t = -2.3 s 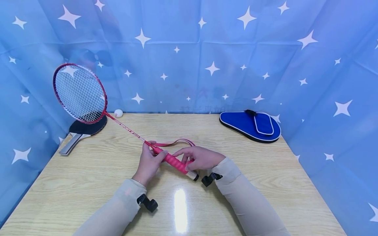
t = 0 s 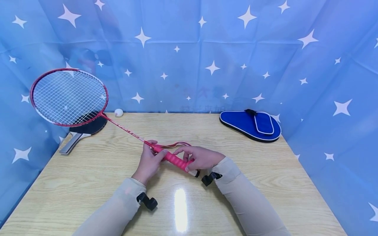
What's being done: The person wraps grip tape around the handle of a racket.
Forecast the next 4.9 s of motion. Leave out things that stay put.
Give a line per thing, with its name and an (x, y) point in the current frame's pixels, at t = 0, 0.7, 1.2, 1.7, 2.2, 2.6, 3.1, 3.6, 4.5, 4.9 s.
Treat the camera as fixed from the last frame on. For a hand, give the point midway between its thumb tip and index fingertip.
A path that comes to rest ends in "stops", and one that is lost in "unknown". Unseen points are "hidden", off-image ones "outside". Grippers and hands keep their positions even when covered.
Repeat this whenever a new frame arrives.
red and white badminton racket: (103, 115) (102, 115) (103, 113) (109, 108) (108, 109) (108, 109) (107, 111) (107, 112) (108, 110) (110, 108)

